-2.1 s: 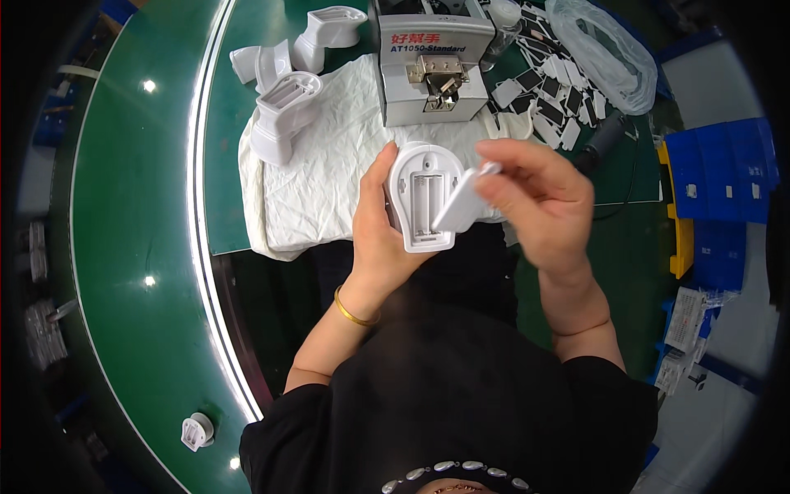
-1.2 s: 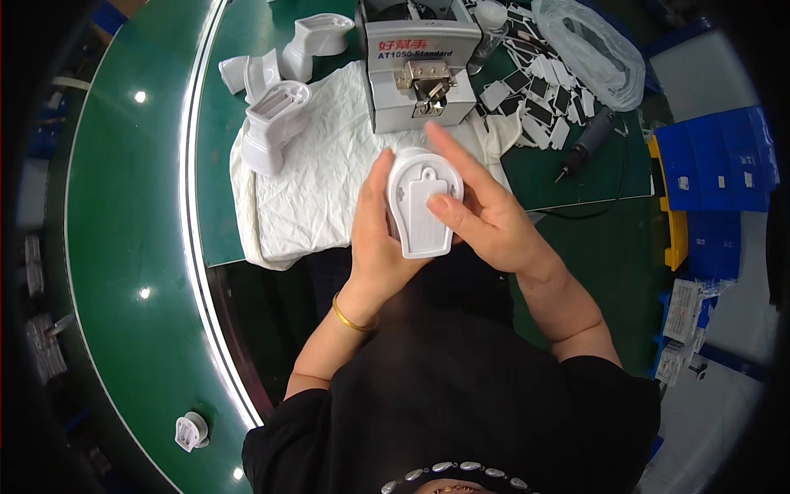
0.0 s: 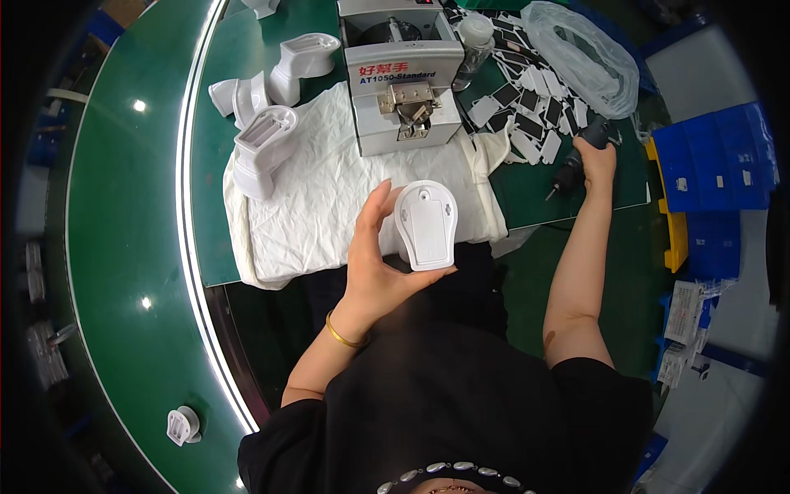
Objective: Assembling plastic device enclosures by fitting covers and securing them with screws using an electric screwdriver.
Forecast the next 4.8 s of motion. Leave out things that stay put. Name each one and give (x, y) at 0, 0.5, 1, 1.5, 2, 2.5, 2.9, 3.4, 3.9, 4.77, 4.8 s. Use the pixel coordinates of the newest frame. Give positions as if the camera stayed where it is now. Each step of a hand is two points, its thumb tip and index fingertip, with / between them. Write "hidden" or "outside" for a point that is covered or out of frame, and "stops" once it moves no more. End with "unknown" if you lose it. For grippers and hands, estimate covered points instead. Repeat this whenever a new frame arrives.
white toilet-shaped plastic enclosure: (426, 224) (408, 220) (417, 238) (417, 240) (417, 241) (418, 240) (419, 240) (397, 228) (248, 162) (244, 9) (244, 9)
dark electric screwdriver: (584, 153) (569, 68) (450, 1) (471, 78) (449, 185) (442, 200) (443, 187) (596, 131) (576, 153) (584, 153) (584, 153)
white battery cover: (428, 231) (416, 229) (424, 248) (424, 249) (424, 250) (426, 250) (427, 251) hidden hidden hidden hidden
left hand: (445, 269)/(388, 186) (437, 267)/(417, 214) (434, 275)/(428, 234) (432, 274)/(428, 234) (431, 274)/(429, 235) (432, 274)/(429, 235) (433, 274)/(428, 234) (417, 275)/(435, 255) (246, 199)/(222, 172) (188, 144)/(170, 125) (172, 173)/(153, 153)
right hand: (579, 137)/(592, 139) (564, 44)/(587, 13) (421, 9)/outside (452, 80)/(468, 20) (439, 183)/(466, 98) (434, 197)/(455, 115) (425, 186)/(447, 118) (590, 100)/(595, 100) (575, 126)/(579, 127) (619, 132)/(627, 123) (617, 131)/(624, 121)

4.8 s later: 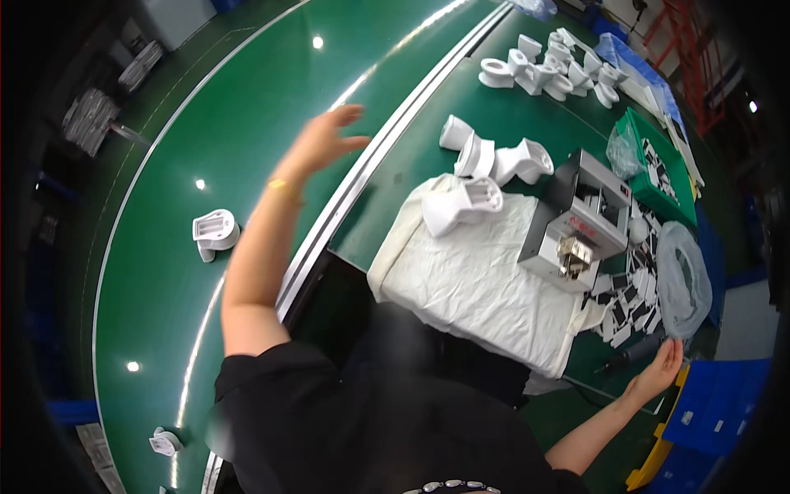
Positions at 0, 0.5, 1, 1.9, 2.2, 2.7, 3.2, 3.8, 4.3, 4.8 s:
white toilet-shaped plastic enclosure: (215, 232) (220, 237) (265, 235) (503, 339) (510, 342) (520, 344) (520, 348) (514, 341) stops
dark electric screwdriver: (636, 352) (636, 352) (636, 352) (636, 352) (636, 352) (636, 352) (633, 345) (665, 311) (649, 239) (652, 284)
white battery cover: hidden hidden (614, 307) (504, 353) (505, 349) (506, 360) (512, 351) stops
left hand: (360, 142)/(353, 111) (212, 251)/(207, 216) (260, 231)/(247, 192) (484, 372)/(516, 301) (489, 375)/(520, 306) (506, 361)/(518, 296) (503, 380)/(528, 305) (498, 370)/(529, 334) (498, 372)/(531, 337) (498, 372)/(530, 345)
right hand: (668, 341)/(677, 336) (618, 301)/(621, 296) (605, 314)/(618, 304) (511, 351)/(518, 329) (506, 344)/(524, 304) (515, 350)/(547, 298) (643, 330)/(669, 338) (677, 302)/(687, 293) (609, 235)/(627, 211) (631, 259)/(650, 235)

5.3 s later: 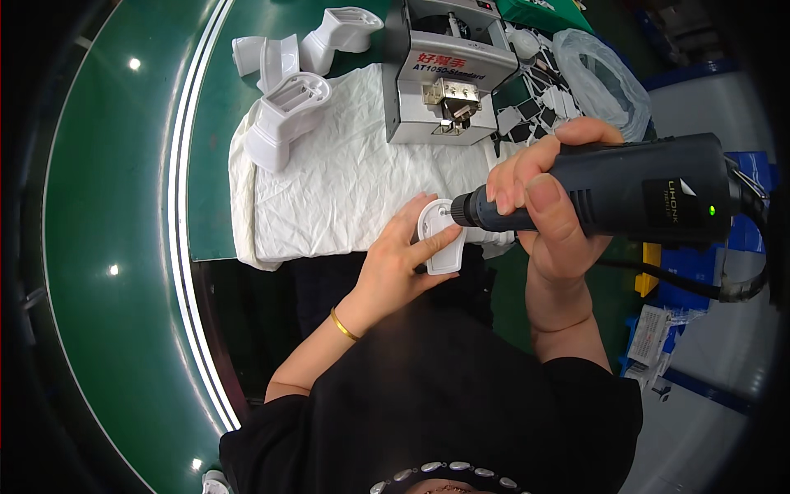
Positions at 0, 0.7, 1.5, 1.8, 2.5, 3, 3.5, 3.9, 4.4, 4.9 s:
white toilet-shaped plastic enclosure: (441, 235) (441, 234) (372, 184) outside outside stops
dark electric screwdriver: (595, 191) (579, 203) (587, 184) (586, 182) (585, 187) (584, 182) (589, 182) (589, 181) (593, 179) (595, 174)
thin smartphone: hidden hidden hidden hidden hidden hidden hidden hidden (320, 380) (324, 406)
left hand: (446, 272)/(460, 229) (447, 271)/(460, 228) (331, 200)/(337, 155) (260, 2)/outside (262, 283)/(262, 279) (325, 355)/(317, 345) (326, 367)/(312, 347) (330, 357)/(317, 345) (331, 369)/(309, 361) (338, 418)/(326, 392)
right hand: (524, 181)/(557, 120) (493, 195)/(527, 140) (599, 154)/(594, 163) (600, 155)/(593, 160) (598, 160)/(590, 165) (595, 148)/(589, 153) (598, 151)/(591, 155) (599, 150)/(591, 154) stops

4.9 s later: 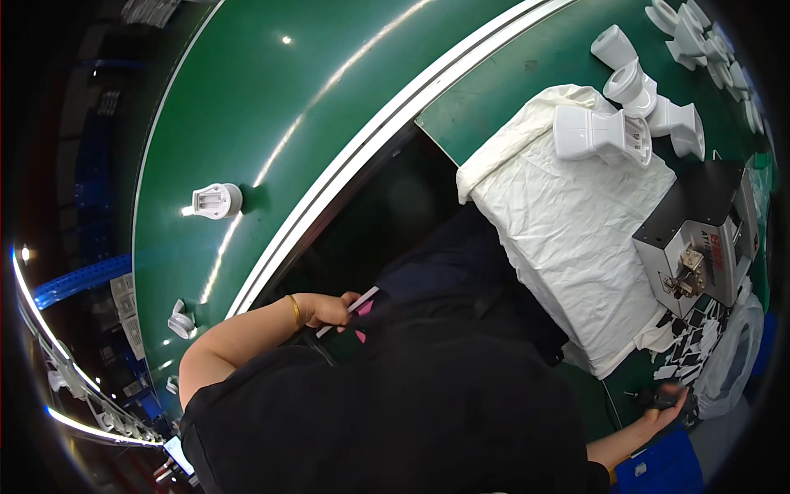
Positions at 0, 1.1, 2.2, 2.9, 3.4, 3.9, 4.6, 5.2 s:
dark electric screwdriver: (663, 399) (683, 391) hidden (675, 390) (661, 393) (658, 394) (659, 395) (661, 385)
left hand: (349, 330)/(362, 302) (321, 300)/(313, 299) (339, 298)/(336, 292) (355, 324)/(367, 300) (400, 297)/(402, 281) (405, 290)/(415, 280) (461, 265)/(455, 256) (280, 147)/(278, 123)
right hand: (686, 387)/(679, 387) (707, 360)/(704, 348) (726, 264)/(720, 265) (696, 376)/(687, 378) (688, 385)/(679, 385) (685, 385)/(677, 385) (685, 384)/(677, 385) (685, 370)/(680, 370)

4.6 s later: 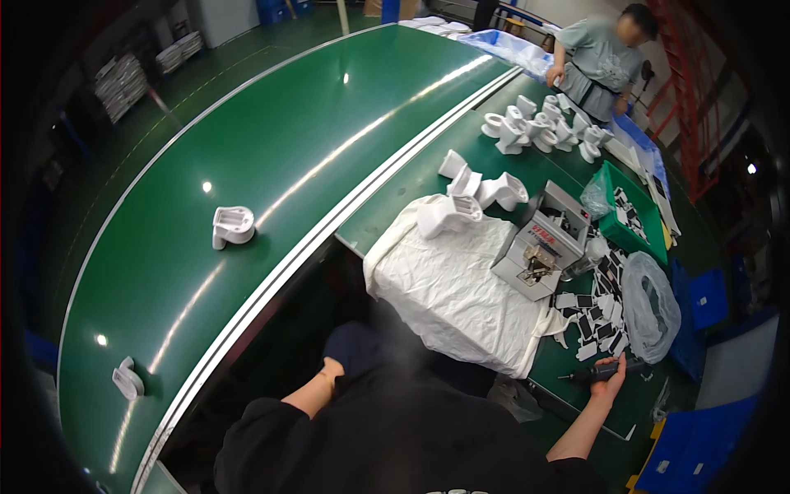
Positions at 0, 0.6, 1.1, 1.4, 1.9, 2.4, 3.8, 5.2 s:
white toilet-shaped plastic enclosure: (233, 226) (233, 226) (261, 221) (270, 227) (363, 223) (506, 302) (507, 310) (490, 326)
dark electric screwdriver: (602, 370) (601, 367) (611, 368) (609, 371) (614, 368) (614, 369) (614, 369) (615, 272)
white battery cover: hidden hidden hidden hidden hidden (589, 318) (484, 338) (478, 345)
left hand: (378, 346)/(372, 343) (246, 247)/(248, 229) (225, 230)/(231, 199) (247, 223)/(245, 201) (299, 225)/(295, 181) (472, 353)/(491, 272) (487, 328)/(493, 275) (466, 362)/(498, 332)
right hand: (623, 349)/(616, 356) (617, 345)/(613, 350) (613, 355)/(616, 359) (615, 360)/(623, 364) (615, 354)/(628, 357) (588, 323)/(592, 317) (492, 334)/(525, 303) (624, 261)/(626, 251)

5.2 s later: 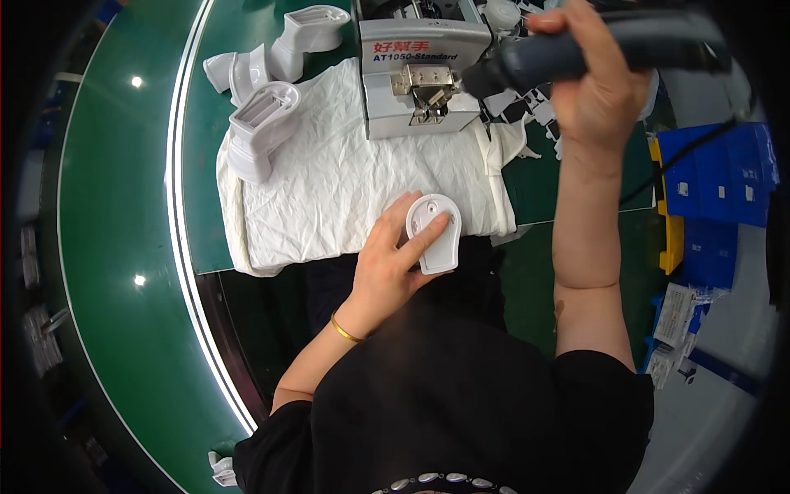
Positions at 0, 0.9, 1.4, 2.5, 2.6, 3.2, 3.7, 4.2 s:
white toilet-shaped plastic enclosure: (433, 232) (444, 232) (445, 231) (445, 226) (433, 217) (85, 247) (107, 203) (107, 203)
white toilet-shaped plastic enclosure: (223, 468) (223, 468) (223, 468) (223, 468) (223, 468) (223, 468) (223, 468) (176, 415)
dark electric screwdriver: (586, 52) (565, 81) (571, 207) (619, 157) (635, 144) (603, 153) (605, 166) (616, 161)
left hand: (439, 264)/(450, 217) (440, 264)/(456, 222) (440, 267)/(454, 222) (435, 258)/(457, 228) (433, 266)/(468, 252) (138, 203)/(132, 211) (165, 353)/(139, 347) (170, 379)/(149, 385)
right hand: (604, 35)/(595, 14) (505, 74)/outside (491, 213)/(527, 106) (610, 122)/(627, 97) (632, 112)/(638, 109) (602, 130)/(603, 134) (614, 139)/(627, 145) (541, 97)/(550, 93)

